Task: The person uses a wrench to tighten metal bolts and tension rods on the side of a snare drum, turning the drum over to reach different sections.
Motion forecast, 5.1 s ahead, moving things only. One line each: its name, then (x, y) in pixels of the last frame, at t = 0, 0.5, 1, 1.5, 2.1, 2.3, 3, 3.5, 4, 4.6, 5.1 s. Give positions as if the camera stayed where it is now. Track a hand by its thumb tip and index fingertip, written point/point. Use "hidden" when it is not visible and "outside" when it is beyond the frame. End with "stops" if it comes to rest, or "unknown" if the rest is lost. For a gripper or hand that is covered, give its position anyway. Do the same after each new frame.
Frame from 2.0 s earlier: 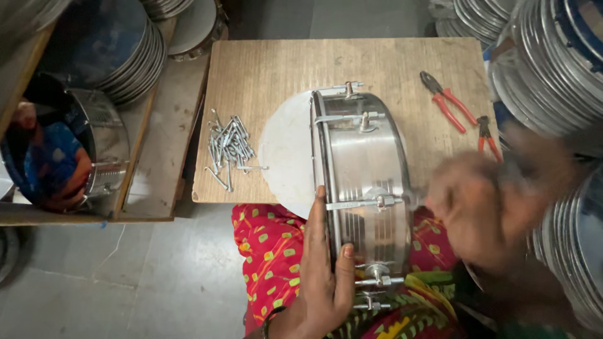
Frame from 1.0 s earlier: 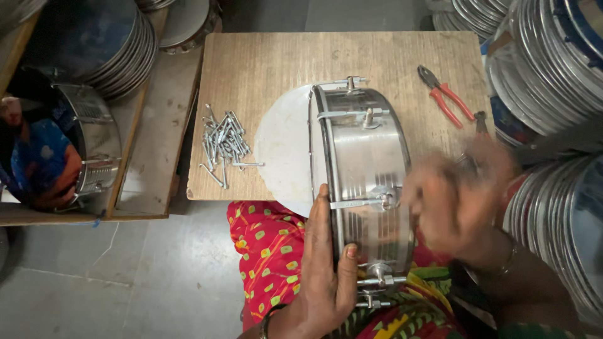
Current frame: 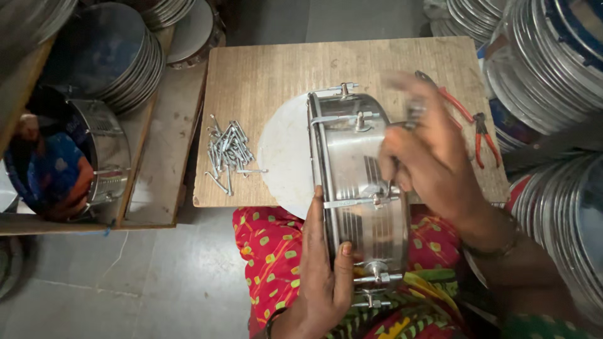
chrome snare drum: (361, 193) (363, 191) (361, 194) (359, 193) (360, 194) (360, 192) (361, 199) (363, 204) (359, 196) (360, 206) (370, 224)
large steel open-end wrench: (403, 146) (432, 184) (465, 185) (411, 164) (430, 229) (424, 184) (435, 229) (398, 154) (430, 216) (403, 163) (517, 140)
left hand: (342, 243)/(313, 200) (346, 246)/(315, 198) (347, 248)/(309, 199) (347, 246)/(313, 196) (346, 247)/(316, 198) (349, 245)/(317, 196) (349, 249)/(317, 201) (349, 253)/(316, 201) (348, 249)/(315, 199) (348, 249)/(317, 199) (331, 261)/(314, 194)
right hand: (395, 134)/(389, 86) (421, 181)/(442, 147) (448, 182)/(507, 151) (402, 156)/(404, 110) (415, 217)/(435, 223) (415, 179)/(424, 143) (420, 216)/(468, 231) (384, 144)/(371, 106) (415, 211)/(436, 193) (391, 149)/(386, 106) (539, 113)/(545, 79)

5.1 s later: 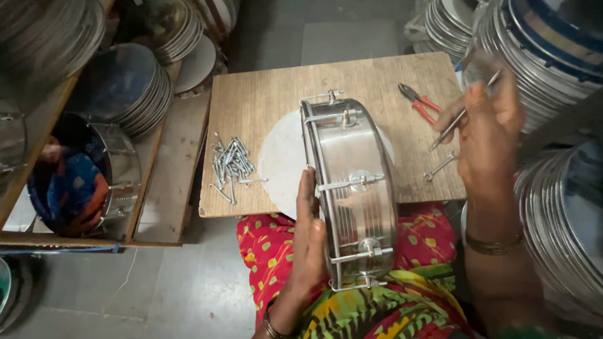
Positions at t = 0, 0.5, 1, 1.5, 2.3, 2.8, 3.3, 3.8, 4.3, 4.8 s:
chrome snare drum: (351, 190) (343, 191) (339, 180) (333, 169) (334, 153) (337, 167) (342, 166) (340, 167) (345, 167) (339, 167)
large steel open-end wrench: (464, 112) (389, 161) (391, 142) (386, 140) (450, 121) (417, 179) (407, 180) (422, 148) (391, 137) (397, 190)
left hand: (318, 220)/(303, 174) (303, 187)/(322, 184) (304, 190)/(317, 178) (279, 201)/(293, 161) (318, 171)/(308, 139) (328, 196)/(296, 168) (336, 202)/(313, 178) (335, 204)/(307, 176) (338, 206)/(310, 173) (331, 202)/(305, 171)
right hand: (473, 87)/(476, 62) (390, 166)/(381, 162) (392, 146)/(382, 140) (390, 143)/(380, 139) (459, 104)/(450, 105) (430, 184)/(444, 168) (397, 176)/(410, 164) (424, 141)/(436, 120) (385, 129)/(381, 106) (386, 188)/(390, 188)

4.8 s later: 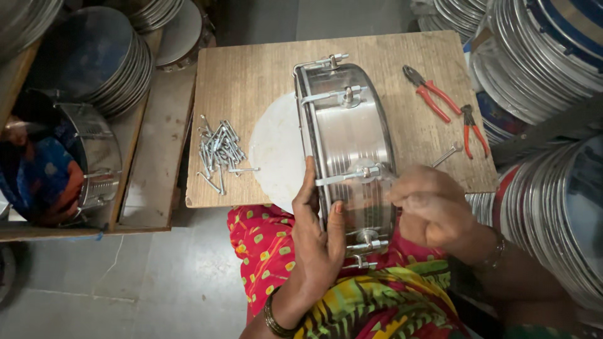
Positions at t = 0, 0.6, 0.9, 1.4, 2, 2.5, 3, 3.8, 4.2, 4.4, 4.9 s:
chrome snare drum: (347, 164) (348, 163) (355, 164) (355, 161) (354, 164) (354, 162) (357, 169) (345, 190) (330, 191) (334, 191) (338, 153)
large steel open-end wrench: (415, 196) (414, 188) (393, 124) (429, 197) (438, 181) (420, 156) (410, 157) (482, 188) hidden hidden hidden
left hand: (335, 203)/(307, 167) (335, 206)/(305, 170) (344, 209)/(316, 170) (343, 210)/(316, 172) (340, 207)/(314, 171) (344, 204)/(315, 164) (347, 208)/(320, 172) (320, 208)/(291, 159) (296, 213)/(268, 170) (304, 208)/(273, 165) (315, 168)/(294, 125)
right hand: (400, 192)/(408, 194) (403, 198)/(409, 184) (389, 109)/(378, 95) (413, 224)/(423, 203) (432, 171)/(435, 156) (410, 153)/(417, 132) (404, 155)/(402, 135) (490, 171)/(517, 144) (374, 202)/(372, 214) (361, 206)/(359, 217) (355, 167)/(348, 173)

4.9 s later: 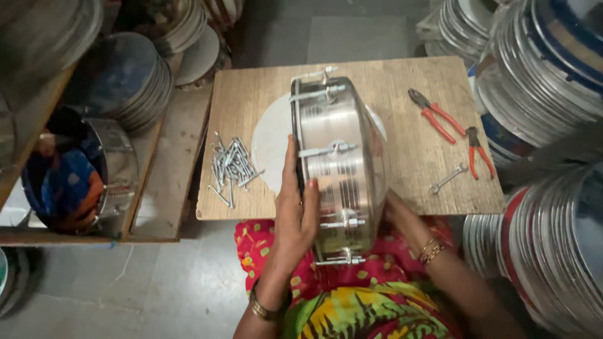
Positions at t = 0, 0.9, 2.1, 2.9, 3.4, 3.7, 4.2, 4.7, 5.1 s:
chrome snare drum: (337, 168) (333, 163) (348, 179) stops
large steel open-end wrench: hidden (453, 178) (423, 152) (440, 193) (410, 180) (415, 148) (409, 178) (410, 222) (399, 163)
left hand: (309, 181)/(289, 140) (315, 162)/(292, 124) (333, 220)/(307, 177) (333, 223)/(306, 180) (335, 222)/(309, 181) (334, 221)/(307, 181) (338, 224)/(311, 181) stops
right hand: (357, 181)/(350, 187) (465, 173)/(481, 139) (425, 140)/(427, 115) (435, 187)/(433, 173) (397, 176)/(405, 147) (400, 145)/(399, 118) (399, 173)/(397, 146) (397, 221)/(398, 212) (389, 161)/(384, 136)

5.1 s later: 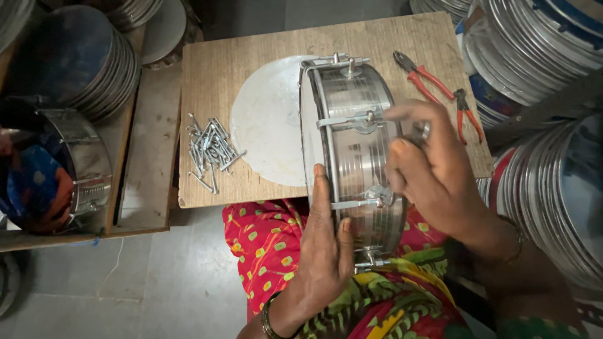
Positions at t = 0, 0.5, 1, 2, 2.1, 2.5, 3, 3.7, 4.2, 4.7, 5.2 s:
chrome snare drum: (354, 167) (348, 167) (348, 162) (349, 191) (347, 194) (354, 187) (354, 180) stops
large steel open-end wrench: (410, 151) (405, 216) (408, 170) (474, 217) (468, 225) (414, 242) (429, 226) (429, 233) (439, 156) (397, 146) (435, 219)
left hand: (344, 221)/(316, 176) (336, 216)/(305, 175) (336, 210)/(308, 170) (333, 237)/(299, 187) (331, 244)/(298, 197) (347, 240)/(316, 193) (348, 235)/(318, 193) (344, 237)/(316, 192) stops
right hand: (398, 149)/(392, 121) (396, 216)/(393, 218) (394, 176)/(395, 147) (484, 222)/(518, 201) (478, 231)/(505, 218) (416, 261)/(435, 255) (429, 237)/(451, 236) (407, 234)/(428, 235) (415, 150)/(422, 112) (398, 147)/(393, 115) (435, 232)/(450, 211)

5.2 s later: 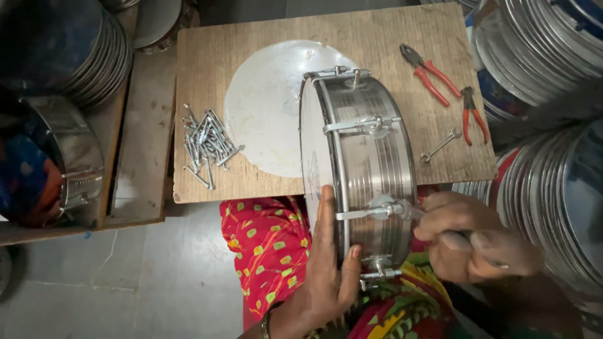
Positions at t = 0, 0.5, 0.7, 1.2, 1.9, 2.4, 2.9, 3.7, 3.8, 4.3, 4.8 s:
large steel open-end wrench: (448, 234) (435, 152) (449, 233) (409, 149) (403, 155) (437, 238) (421, 154) hidden hidden hidden (455, 142)
left hand: (351, 247)/(323, 199) (350, 246)/(319, 198) (349, 247)/(319, 198) (350, 245)/(320, 198) (350, 244)/(320, 196) (349, 248)/(320, 200) (349, 238)/(317, 191) (340, 231)/(315, 185) (347, 228)/(320, 183) (343, 227)/(317, 179) (326, 221)/(310, 162)
right hand: (446, 245)/(465, 228) (423, 147)/(423, 110) (435, 237)/(437, 221) (400, 144)/(385, 115) (394, 147)/(379, 116) (431, 240)/(465, 229) (406, 147)/(399, 114) (419, 296)/(419, 270) (422, 275)/(427, 246) (431, 204)/(437, 165) (445, 119)/(448, 113)

